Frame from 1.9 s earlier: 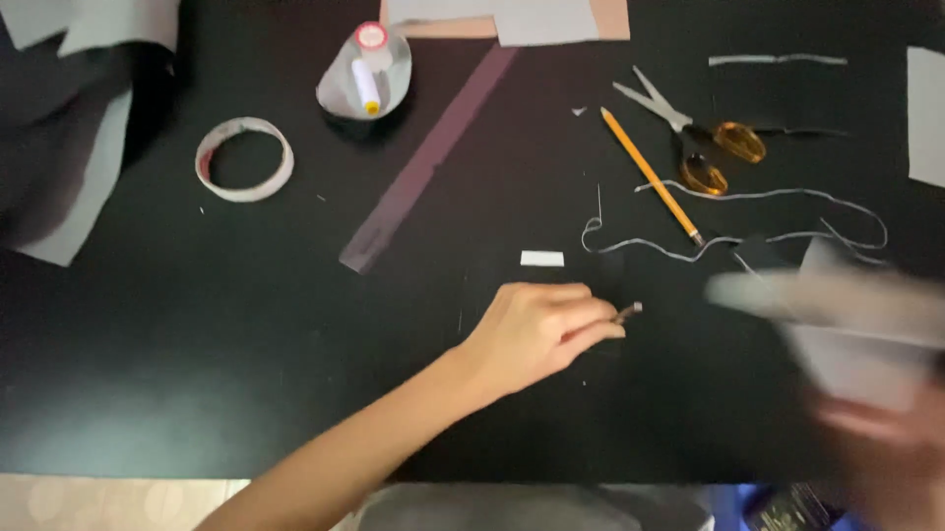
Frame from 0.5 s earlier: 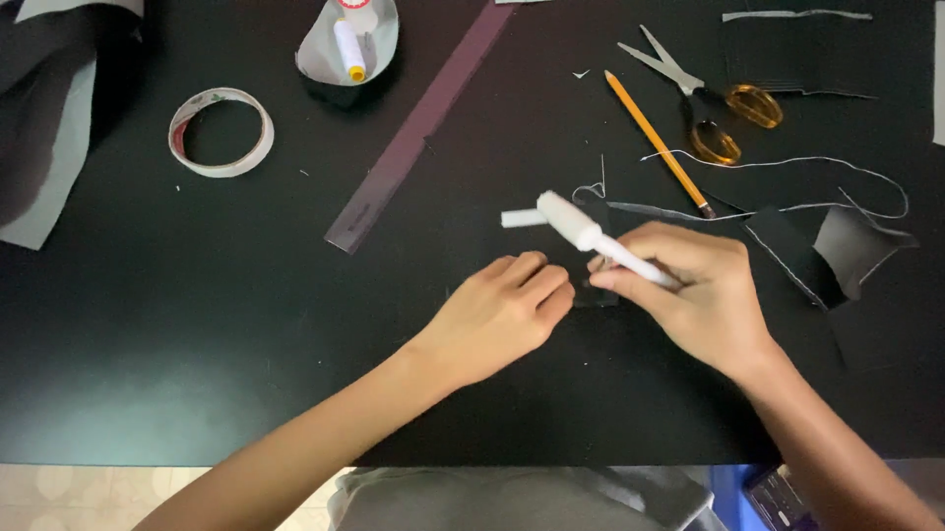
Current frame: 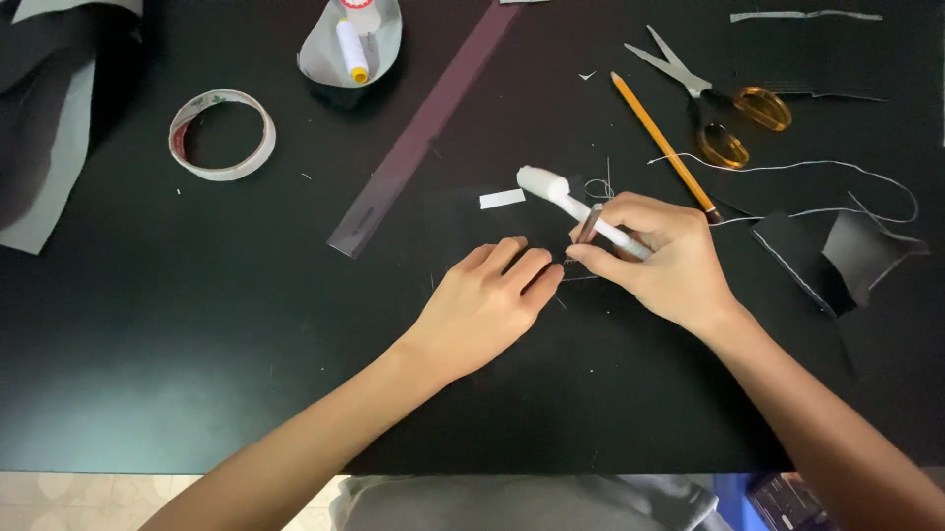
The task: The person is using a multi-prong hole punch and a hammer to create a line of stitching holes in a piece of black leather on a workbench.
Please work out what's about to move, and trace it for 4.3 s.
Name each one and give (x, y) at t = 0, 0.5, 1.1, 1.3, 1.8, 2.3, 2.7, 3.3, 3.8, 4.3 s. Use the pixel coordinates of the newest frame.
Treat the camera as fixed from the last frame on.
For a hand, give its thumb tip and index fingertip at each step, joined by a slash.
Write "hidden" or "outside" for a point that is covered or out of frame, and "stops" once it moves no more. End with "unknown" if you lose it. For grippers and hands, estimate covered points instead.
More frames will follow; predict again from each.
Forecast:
white mallet: (579, 211) (626, 170) (609, 180) (608, 181) (607, 184) (589, 196) (582, 205) (581, 208) (573, 215) (574, 204)
metal pronged hole punch: (585, 233) (626, 214) (615, 223) (614, 224) (613, 225) (598, 230) (590, 233) stops
left hand: (537, 281)/(551, 274) (534, 294)/(553, 276) (535, 297)/(547, 277) (533, 297)/(547, 277) (532, 298)/(547, 275) (533, 297)/(547, 276) (529, 292)/(542, 275) (525, 289)/(538, 276) (564, 232)/(562, 219) (534, 289)/(527, 294)
right hand: (575, 245)/(577, 239) (604, 229)/(607, 221) (595, 239)/(594, 230) (593, 240)/(593, 228) (592, 245)/(592, 231) (578, 252)/(582, 233) (571, 245)/(575, 229) (569, 247)/(572, 231) (576, 253)/(591, 246) (567, 254)/(580, 247)

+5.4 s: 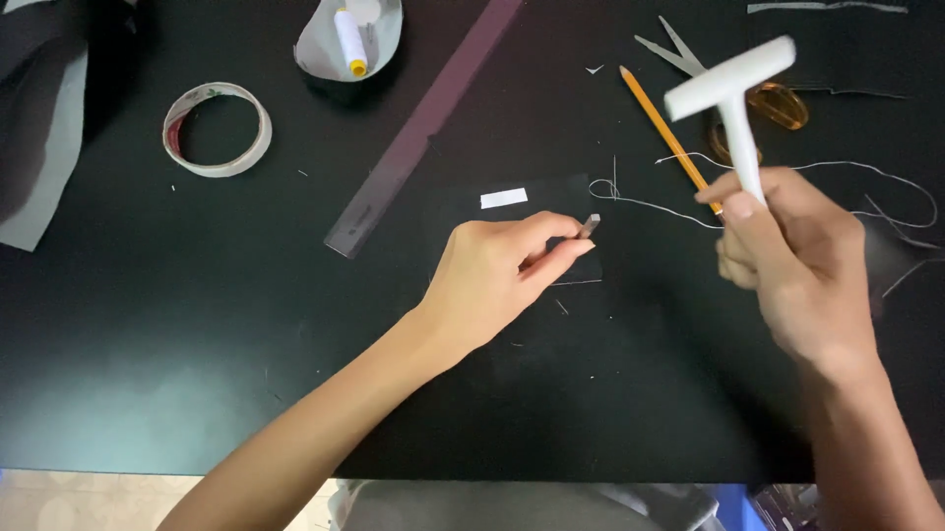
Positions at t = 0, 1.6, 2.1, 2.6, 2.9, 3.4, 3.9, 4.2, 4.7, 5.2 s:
white mallet: (740, 136) (716, 202) (795, 207) (675, 255) (747, 224) (672, 255) (697, 231) outside (800, 212) (679, 242)
right hand: (728, 199)/(703, 205) (782, 293)/(761, 279) (836, 313)/(805, 313) (771, 323)/(754, 300) (838, 320)/(800, 305) (774, 318)/(770, 329) (799, 312)/(793, 315) (861, 315)/(854, 334) (863, 275)/(788, 309) (747, 318)/(748, 313)

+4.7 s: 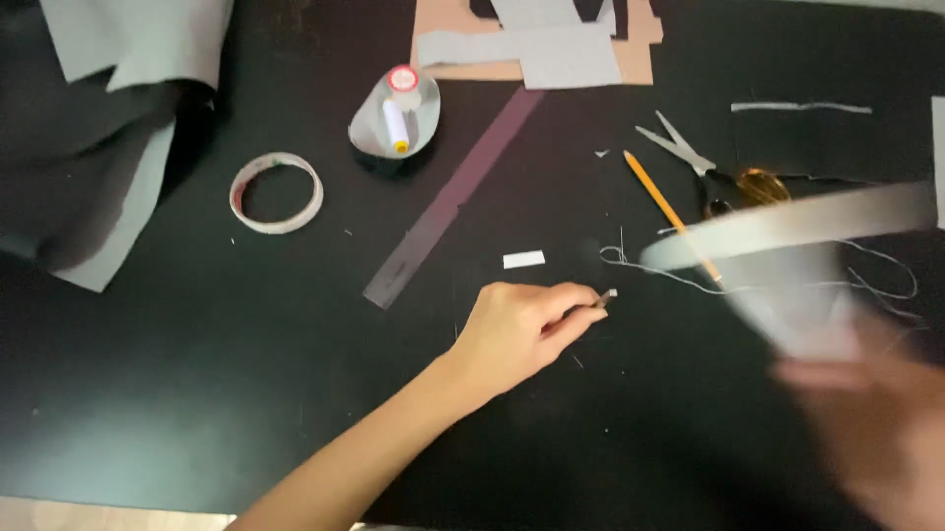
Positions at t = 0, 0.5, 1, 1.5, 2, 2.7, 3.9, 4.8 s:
white mallet: (790, 280) (682, 303) (685, 302) (658, 262) (617, 300) (651, 242) (637, 250) (635, 253)
left hand: (598, 313)/(596, 305) (595, 312)/(588, 309) (591, 317)/(585, 313) (590, 317)/(589, 305) (538, 343)/(559, 325) (535, 348)/(553, 330) stops
right hand: (852, 340)/(787, 370) (750, 377)/(751, 373) (750, 378)/(747, 375) (599, 316)/(609, 260) (609, 309)/(611, 292) (629, 284)/(630, 279) (615, 290)/(616, 284) (617, 289)/(618, 284)

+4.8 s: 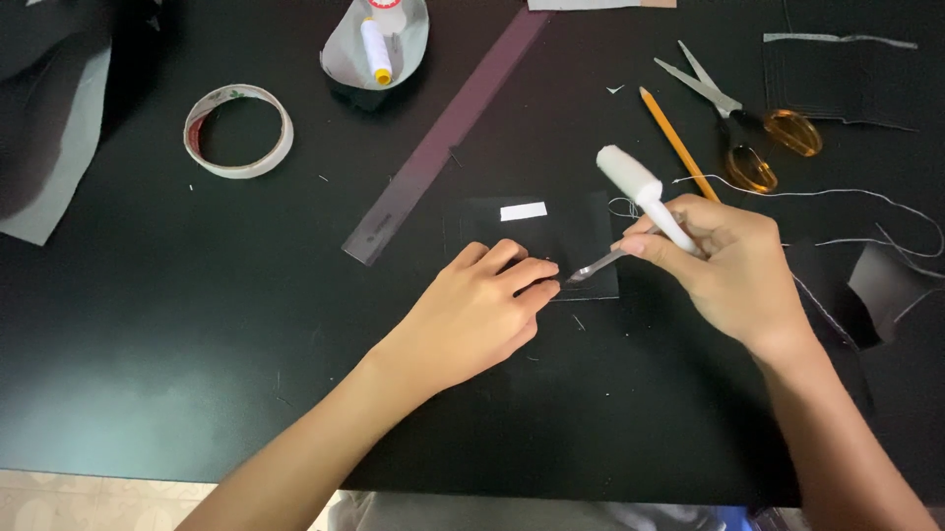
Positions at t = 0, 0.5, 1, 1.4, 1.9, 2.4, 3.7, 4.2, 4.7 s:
white mallet: (651, 204) (609, 238) (599, 243) (584, 247) (566, 252) (618, 231) (668, 202) (709, 259) (674, 260)
metal pronged hole punch: (610, 258) (599, 263) (614, 252) (605, 256) (600, 253) (608, 260) (591, 266) (593, 255) (590, 254)
left hand: (534, 302)/(549, 289) (532, 303)/(549, 289) (534, 304)/(549, 289) (530, 302)/(543, 292) (552, 286)/(558, 265) (545, 286)/(565, 259) (585, 286)/(580, 282) (582, 279)/(580, 274) (581, 278)/(580, 266)
right hand: (629, 244)/(629, 238) (604, 269)/(615, 246) (601, 271)/(611, 252) (592, 270)/(602, 256) (593, 272)/(591, 259) (607, 262)/(618, 244) (706, 271)/(675, 272) (767, 323)/(727, 299) (754, 325)/(726, 279)

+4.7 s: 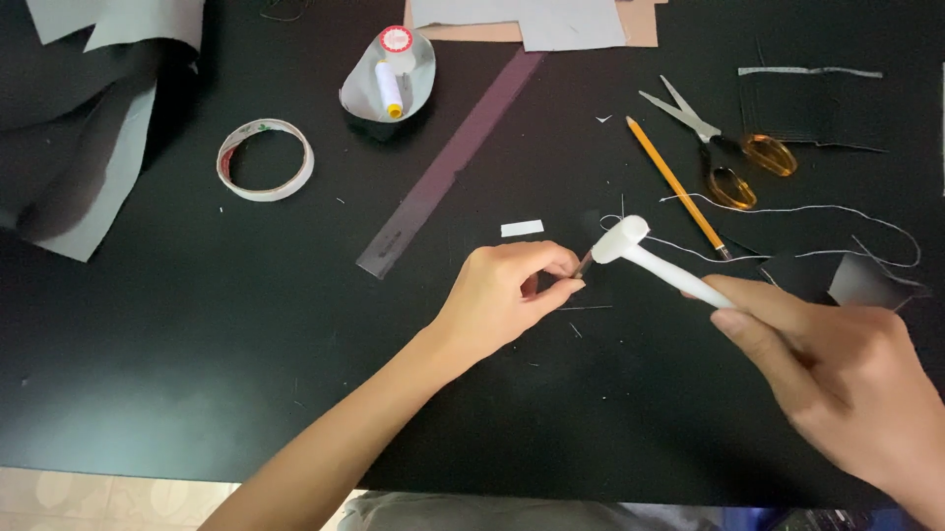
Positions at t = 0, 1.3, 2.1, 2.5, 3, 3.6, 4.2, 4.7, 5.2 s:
white mallet: (659, 268) (903, 189) (919, 191) (776, 235) (722, 254) (862, 226) (682, 263) (749, 241) (628, 286)
left hand: (576, 287)/(575, 277) (593, 278)/(593, 268) (589, 276)/(586, 265) (590, 280)/(589, 271) (585, 277)/(585, 270) (587, 279)/(588, 267) (586, 281)/(588, 271) (583, 278)/(586, 269) (546, 287)/(559, 285)
right hand: (733, 326)/(706, 284) (894, 293)/(858, 331) (884, 330)/(853, 353) (797, 316)/(796, 366) (780, 332)/(774, 342) (824, 332)/(809, 345) (762, 327)/(763, 348) (697, 310)/(690, 291) (594, 277)/(591, 263)

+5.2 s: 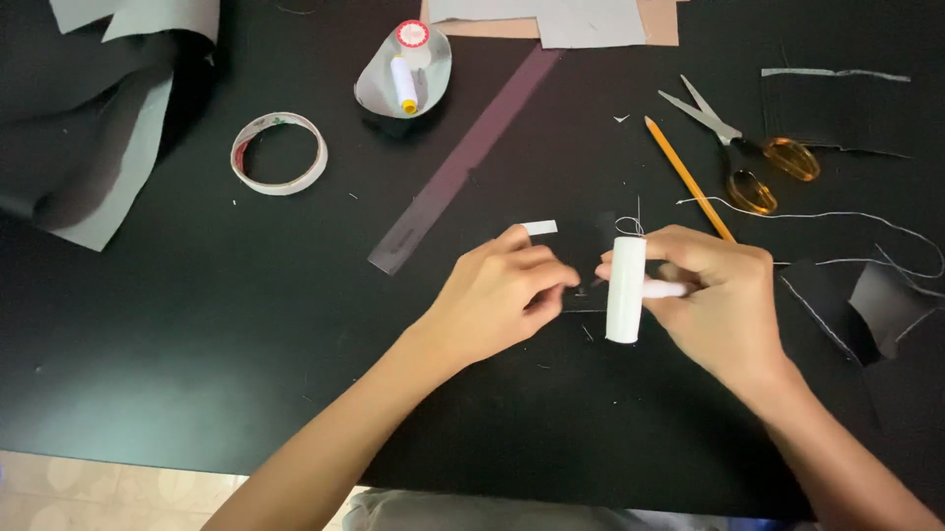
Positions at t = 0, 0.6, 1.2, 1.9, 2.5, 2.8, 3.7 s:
white mallet: (644, 289) (717, 203) (671, 214) (653, 232) (596, 261) (585, 264) (571, 267)
metal pronged hole punch: (594, 283) (637, 258) (615, 270) (603, 278) (599, 272) (593, 270) (594, 266)
left hand: (558, 288)/(571, 286) (539, 298)/(555, 302) (537, 302)/(545, 306) (538, 300)/(545, 305) (533, 301)/(546, 306) (535, 302)/(539, 306) (581, 289)/(564, 274)
right hand: (609, 279)/(606, 265) (652, 245)/(654, 242) (621, 261)/(627, 253) (612, 271)/(620, 259) (586, 283)/(600, 269) (579, 284)/(593, 266) (579, 285)/(583, 273)

